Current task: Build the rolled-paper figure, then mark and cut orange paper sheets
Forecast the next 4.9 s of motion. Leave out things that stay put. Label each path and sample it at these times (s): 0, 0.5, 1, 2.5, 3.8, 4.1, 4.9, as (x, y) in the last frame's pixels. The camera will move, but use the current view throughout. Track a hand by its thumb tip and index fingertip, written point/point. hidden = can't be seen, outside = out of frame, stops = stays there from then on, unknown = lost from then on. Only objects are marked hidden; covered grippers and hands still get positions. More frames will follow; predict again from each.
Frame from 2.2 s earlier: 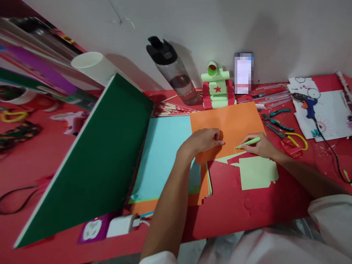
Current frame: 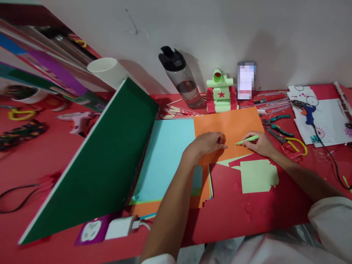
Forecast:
light green pen: (247, 140) (251, 135) (247, 138) (246, 136) (245, 131) (245, 132) (245, 129)
right hand: (242, 143)/(242, 142) (246, 136)/(246, 136) (242, 141)/(242, 140) (243, 139)/(242, 137) (241, 133)/(241, 132) (241, 134)/(241, 134) (241, 131)/(241, 131)

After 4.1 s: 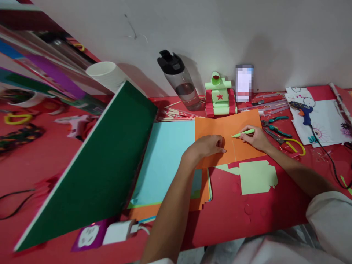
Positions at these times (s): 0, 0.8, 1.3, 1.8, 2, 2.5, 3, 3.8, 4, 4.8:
orange paper sheet: (229, 138) (229, 137) (229, 138) (229, 137) (229, 138) (229, 139) (228, 136) (230, 160) (231, 154) (231, 152)
light green pen: (244, 133) (244, 130) (244, 131) (244, 131) (245, 129) (247, 127) (261, 112) (242, 136) stops
left hand: (224, 151)/(220, 149) (224, 151)/(220, 150) (225, 151)/(220, 149) (225, 151)/(220, 149) (224, 151)/(220, 150) (202, 130)/(194, 123) (203, 126)/(200, 123) (204, 152)/(202, 146) (204, 150)/(202, 142) (198, 142)/(196, 138)
right hand: (239, 135)/(240, 135) (239, 132)/(240, 132) (239, 132)/(240, 133) (239, 133)/(240, 133) (241, 129)/(242, 130) (246, 137)/(243, 135) (256, 121)/(251, 119) (238, 136)/(234, 135) (240, 134)/(238, 134) (239, 137)/(242, 137)

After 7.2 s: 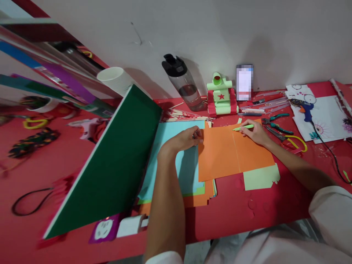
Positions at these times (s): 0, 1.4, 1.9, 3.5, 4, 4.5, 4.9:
orange paper sheet: (233, 150) (234, 151) (233, 150) (212, 138) (220, 146) (231, 147) (233, 149)
light green pen: (244, 128) (244, 125) (243, 125) (255, 115) (253, 116) (259, 108) (248, 117)
left hand: (202, 142)/(200, 138) (202, 141)/(200, 138) (202, 141)/(200, 138) (180, 130)/(173, 126) (190, 136)/(187, 133) (214, 126)/(211, 125) (237, 131)/(235, 132)
right hand: (240, 129)/(242, 129) (240, 125)/(242, 126) (240, 125)/(242, 125) (260, 127)/(254, 126) (258, 130)/(254, 129) (249, 123)/(257, 118) (240, 128)/(244, 127)

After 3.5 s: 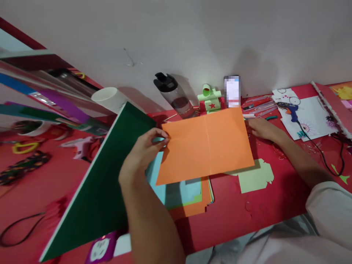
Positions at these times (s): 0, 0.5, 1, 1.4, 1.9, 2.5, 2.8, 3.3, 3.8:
orange paper sheet: (206, 145) (215, 152) (223, 152) stops
light green pen: (246, 120) (244, 121) (247, 113) (237, 122) (234, 131) (231, 136) (230, 138) (229, 132) (244, 127)
left hand: (174, 141)/(167, 137) (184, 145)/(181, 142) (206, 133)/(203, 132) (228, 136)/(227, 137) (215, 130)/(213, 131) (222, 136)/(219, 138) (221, 138)/(216, 140) (199, 139)/(195, 136) (202, 144)/(195, 145)
right hand: (252, 130)/(245, 130) (250, 133)/(246, 132) (238, 128)/(246, 122) (231, 133)/(235, 132) (235, 132)/(229, 130) (234, 137)/(227, 136) (233, 140)/(226, 139) (241, 141)/(230, 140) (247, 145)/(244, 140)

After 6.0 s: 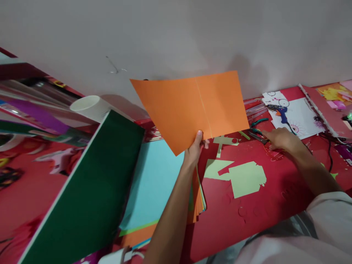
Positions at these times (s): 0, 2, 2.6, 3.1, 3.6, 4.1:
orange paper sheet: (197, 109) (169, 101) (176, 103) (177, 103) (177, 104) (174, 104)
scissors with red and yellow handles: (267, 143) (209, 146) stops
left hand: (200, 129)/(205, 143) (188, 126)/(198, 128) (193, 125)/(204, 133) (193, 126)/(205, 133) stops
right hand: (271, 147)/(263, 139) (209, 150)/(211, 147) stops

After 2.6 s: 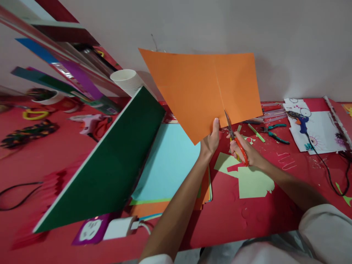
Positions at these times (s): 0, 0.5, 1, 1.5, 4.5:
orange paper sheet: (208, 92) (209, 92) (209, 93) (207, 93) (213, 98)
scissors with red and yellow handles: (234, 139) (234, 139) (234, 138) (233, 138) (240, 132)
left hand: (217, 117)/(223, 126) (216, 118)/(224, 127) (217, 117)/(225, 127) (217, 116)/(223, 129) (228, 122)/(229, 129)
right hand: (227, 142)/(225, 140) (227, 143)/(227, 140) (227, 143)/(227, 141) (227, 143)/(227, 139) (234, 136)/(232, 135)

